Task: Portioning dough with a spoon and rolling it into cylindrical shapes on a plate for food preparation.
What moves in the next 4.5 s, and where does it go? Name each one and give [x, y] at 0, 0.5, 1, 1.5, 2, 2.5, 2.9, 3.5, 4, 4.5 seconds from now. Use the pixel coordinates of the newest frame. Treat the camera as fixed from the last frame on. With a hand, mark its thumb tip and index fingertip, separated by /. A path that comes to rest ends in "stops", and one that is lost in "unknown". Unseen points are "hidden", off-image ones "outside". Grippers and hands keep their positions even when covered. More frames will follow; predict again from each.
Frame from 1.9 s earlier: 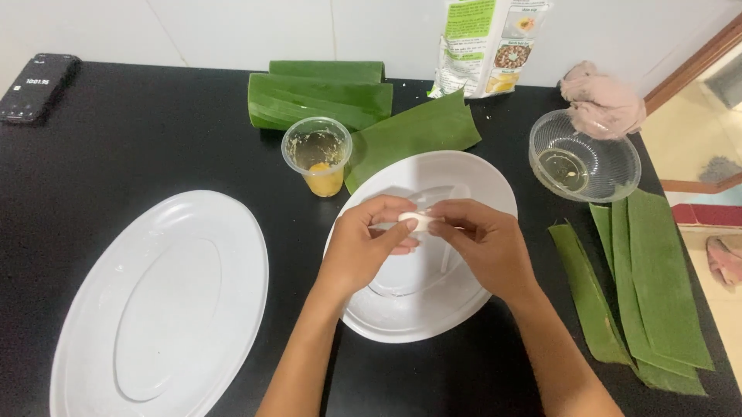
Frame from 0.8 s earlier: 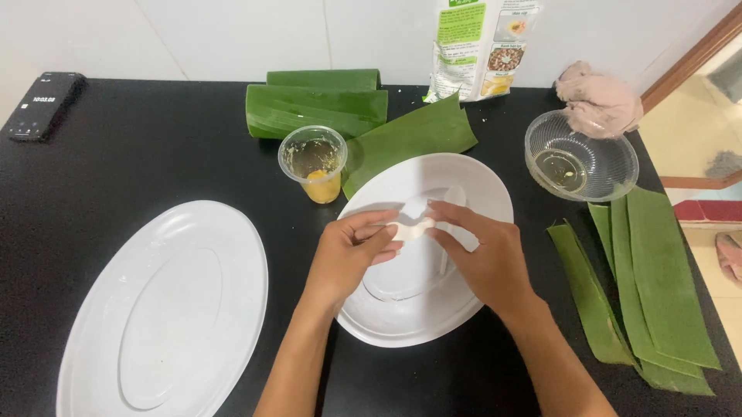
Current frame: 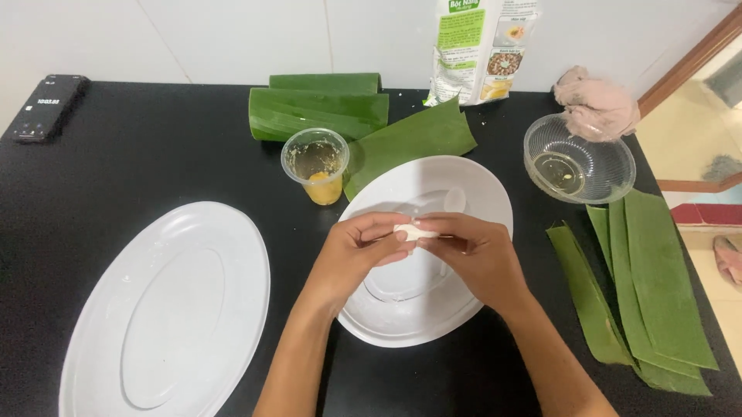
left hand: [412, 236]/[413, 218] [404, 235]/[401, 218] [428, 237]/[422, 221] [416, 247]/[411, 223] [416, 242]/[412, 217] [403, 236]/[403, 215] [394, 234]/[393, 214] [426, 244]/[419, 226] [417, 238]/[413, 220] [400, 237]/[397, 214]
right hand: [423, 245]/[417, 220] [436, 235]/[425, 216] [414, 244]/[409, 222] [424, 245]/[415, 228] [423, 243]/[420, 224] [430, 239]/[425, 220] [438, 234]/[431, 213] [416, 251]/[410, 227] [425, 243]/[416, 224] [435, 238]/[430, 220]

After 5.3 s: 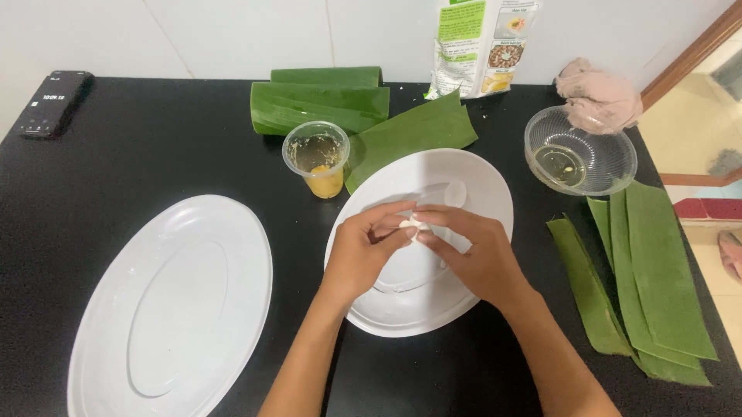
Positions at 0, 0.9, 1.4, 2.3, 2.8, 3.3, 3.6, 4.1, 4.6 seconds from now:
left hand: [419, 234]/[417, 206] [400, 220]/[397, 207] [400, 231]/[400, 206] [406, 229]/[407, 209] [390, 221]/[388, 202] [417, 231]/[416, 207] [414, 231]/[409, 212] [387, 231]/[385, 209] [423, 239]/[422, 210]
right hand: [420, 238]/[411, 217] [439, 234]/[431, 212] [443, 229]/[445, 204] [438, 235]/[433, 214] [454, 224]/[453, 205] [419, 244]/[414, 216] [431, 234]/[427, 213] [453, 227]/[446, 207] [424, 238]/[421, 218]

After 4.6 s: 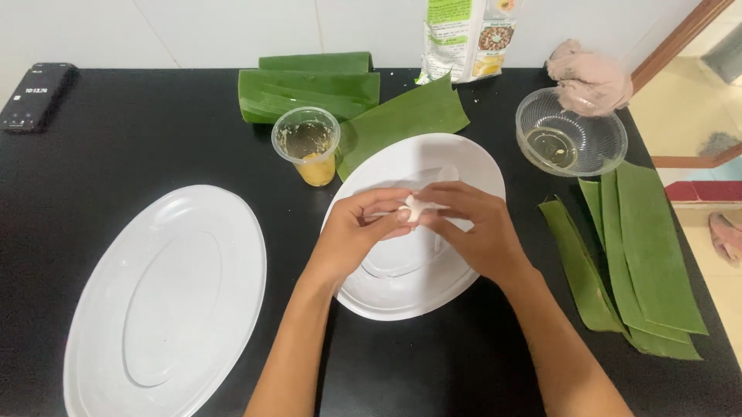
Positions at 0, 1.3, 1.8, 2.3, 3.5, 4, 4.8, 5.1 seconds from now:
left hand: [417, 219]/[415, 192] [397, 224]/[406, 201] [404, 203]/[402, 185] [387, 211]/[386, 192] [392, 205]/[391, 190] [391, 213]/[391, 186] [403, 208]/[403, 195] [398, 208]/[394, 191]
right hand: [417, 219]/[414, 199] [433, 207]/[427, 194] [421, 223]/[418, 186] [441, 210]/[438, 190] [433, 218]/[425, 192] [442, 208]/[446, 182] [430, 209]/[424, 192] [429, 219]/[425, 194]

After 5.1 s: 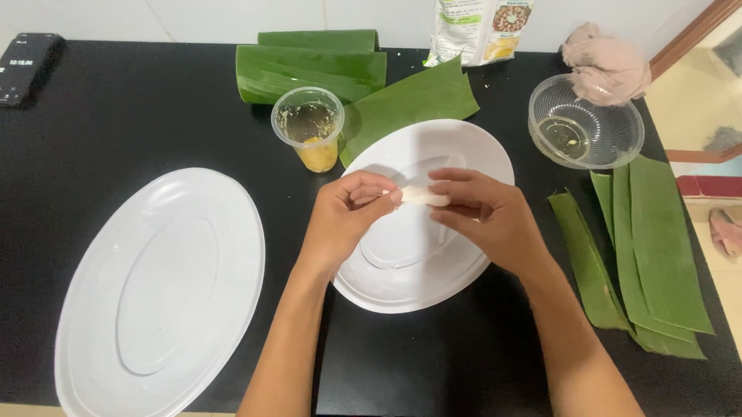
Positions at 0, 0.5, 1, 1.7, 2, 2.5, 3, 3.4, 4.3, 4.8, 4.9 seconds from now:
left hand: [402, 199]/[399, 181] [415, 217]/[415, 180] [408, 188]/[407, 168] [394, 210]/[396, 182] [420, 212]/[417, 179] [407, 196]/[411, 181] [401, 205]/[388, 175] [402, 214]/[405, 177] [402, 204]/[403, 185] [400, 211]/[401, 175] [412, 218]/[413, 180]
right hand: [434, 211]/[430, 184] [433, 200]/[433, 181] [428, 207]/[423, 183] [448, 204]/[448, 176] [424, 206]/[417, 183] [430, 206]/[426, 184] [443, 210]/[435, 186] [446, 198]/[445, 174] [432, 215]/[424, 188] [446, 194]/[444, 178] [434, 201]/[438, 182]

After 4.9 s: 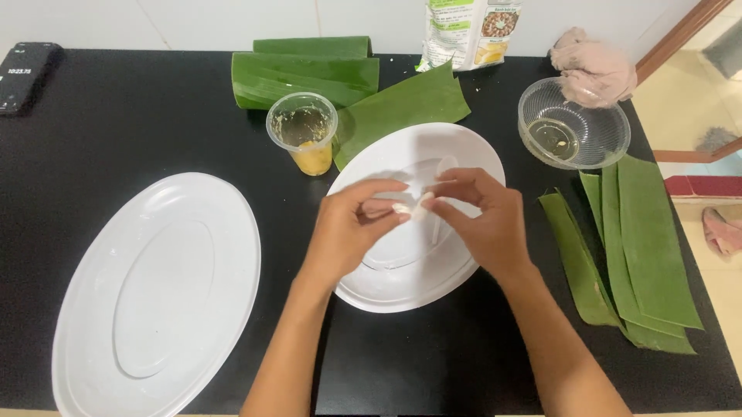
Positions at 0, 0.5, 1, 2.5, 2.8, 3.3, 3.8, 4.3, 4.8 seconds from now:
small piece of white dough: [415, 211] [409, 200] [408, 193] [415, 202] [418, 204] [416, 200] [414, 201] [422, 201] [375, 233]
left hand: [406, 218]/[407, 181] [404, 199]/[407, 180] [394, 203]/[393, 179] [397, 208]/[402, 187] [405, 213]/[408, 193] [416, 202]/[412, 174] [411, 209]/[412, 182] [410, 192]/[419, 185] [355, 169]/[382, 161]
right hand: [428, 201]/[432, 183] [426, 207]/[420, 189] [440, 199]/[432, 185] [431, 216]/[426, 188] [438, 204]/[433, 189] [408, 221]/[409, 186] [421, 212]/[413, 189] [435, 194]/[429, 176] [366, 254]/[362, 208]

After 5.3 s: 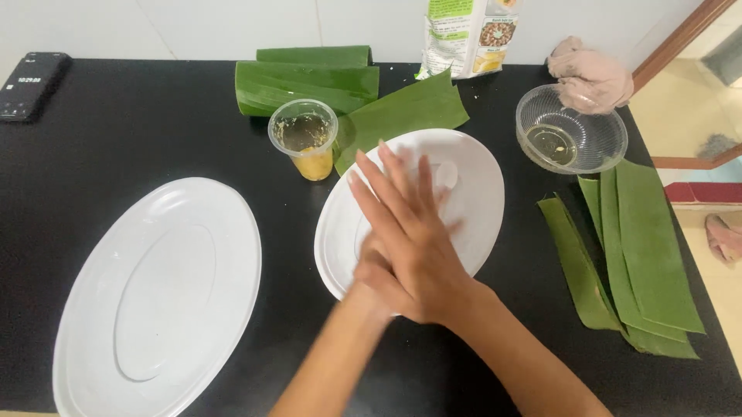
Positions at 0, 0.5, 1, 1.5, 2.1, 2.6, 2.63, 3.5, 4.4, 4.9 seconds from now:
small piece of white dough: [384, 241] [399, 246] hidden hidden [403, 251] hidden hidden hidden [376, 244] hidden
left hand: [405, 197]/[390, 158] [324, 187]/[373, 144] [315, 169]/[376, 129] [304, 234]/[352, 140] [333, 180]/[402, 129] [350, 176]/[388, 133] [358, 183]/[391, 147] [414, 228]/[441, 194] [335, 198]/[387, 168] [360, 228]/[352, 153]
right hand: [366, 257]/[359, 179] [368, 238]/[385, 160] [349, 353]/[333, 223] [371, 316]/[403, 156] [372, 301]/[400, 140] [351, 274]/[368, 149] [357, 252]/[374, 141] [407, 249]/[393, 181] [387, 295]/[379, 225] [502, 208]/[443, 183]

